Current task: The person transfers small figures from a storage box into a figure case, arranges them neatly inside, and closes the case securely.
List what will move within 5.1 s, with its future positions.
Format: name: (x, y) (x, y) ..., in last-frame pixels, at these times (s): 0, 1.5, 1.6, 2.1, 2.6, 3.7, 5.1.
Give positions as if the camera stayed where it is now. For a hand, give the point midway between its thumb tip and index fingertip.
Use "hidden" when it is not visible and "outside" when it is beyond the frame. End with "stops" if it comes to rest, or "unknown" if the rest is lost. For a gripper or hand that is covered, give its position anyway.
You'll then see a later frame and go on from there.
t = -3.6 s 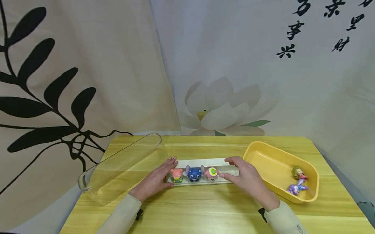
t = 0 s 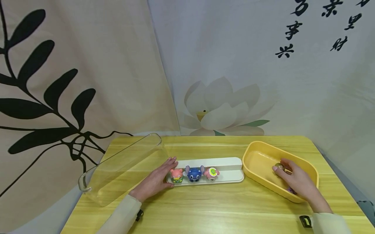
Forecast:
green-haired doll figure: (281, 168) (280, 170) (280, 170) (281, 167) (275, 162) (244, 167) (227, 172)
right hand: (274, 163) (276, 165) (276, 165) (278, 164) (270, 161) (238, 166) (221, 171)

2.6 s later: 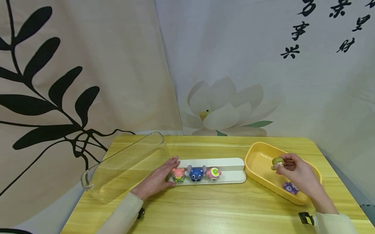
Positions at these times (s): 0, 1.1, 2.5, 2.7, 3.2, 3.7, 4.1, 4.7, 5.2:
green-haired doll figure: (278, 163) (247, 168) (229, 172) (229, 172) (228, 172) stops
right hand: (273, 162) (241, 167) (223, 171) (222, 172) (222, 173) (221, 173) (224, 173) (247, 166) (274, 164)

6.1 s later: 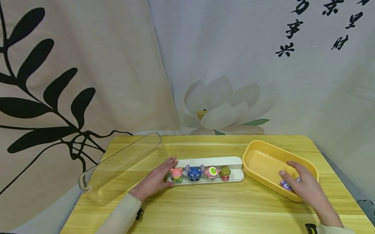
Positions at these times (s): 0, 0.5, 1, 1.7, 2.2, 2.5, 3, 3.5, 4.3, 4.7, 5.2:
purple rabbit figure: (287, 185) (287, 185) (284, 185) (287, 183) (282, 180) (283, 179) (284, 179) (282, 178) (283, 174) (280, 170) (267, 170)
right hand: (280, 167) (280, 167) (271, 165) (282, 166) (271, 166) (270, 165) (280, 168) (275, 175) (275, 172) (271, 168) (260, 169)

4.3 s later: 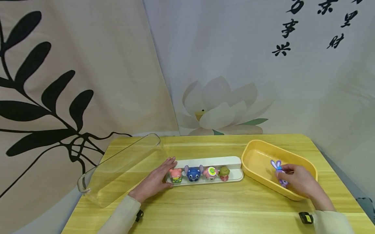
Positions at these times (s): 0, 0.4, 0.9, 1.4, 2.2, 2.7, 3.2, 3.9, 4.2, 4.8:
purple rabbit figure: (280, 173) (277, 169) (265, 169) (252, 170) (237, 173) (234, 172) (234, 170) stops
right hand: (274, 171) (270, 167) (259, 169) (246, 170) (233, 172) (230, 171) (231, 169) (229, 168) stops

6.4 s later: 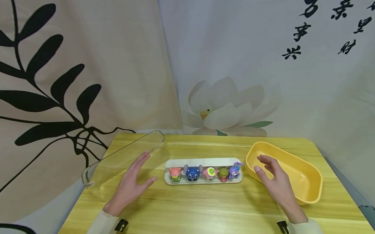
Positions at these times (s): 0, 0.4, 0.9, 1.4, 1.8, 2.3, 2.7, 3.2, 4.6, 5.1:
clear plastic case lid: (127, 165) (127, 165) (127, 165) (127, 165) (127, 165) (128, 162) (133, 151) (151, 146) (190, 154) (202, 153)
left hand: (150, 166) (128, 163) (93, 169) (87, 172) (95, 171) (97, 169) (102, 163) (115, 156) (149, 155) (162, 152)
right hand: (254, 161) (252, 161) (242, 162) (238, 161) (232, 163) (222, 162) (211, 159) (207, 152) (229, 153) (239, 153)

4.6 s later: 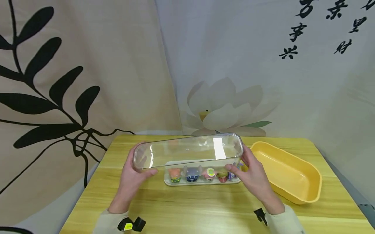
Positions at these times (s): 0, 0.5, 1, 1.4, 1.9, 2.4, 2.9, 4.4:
clear plastic case lid: (189, 155) (201, 154) (205, 154) (205, 155) (204, 156) (204, 158) (204, 159) (203, 162)
left hand: (148, 156) (161, 153) (168, 152) stops
right hand: (228, 153) (238, 153) (240, 153) (239, 154) (237, 155) (236, 157) (236, 159) (234, 161)

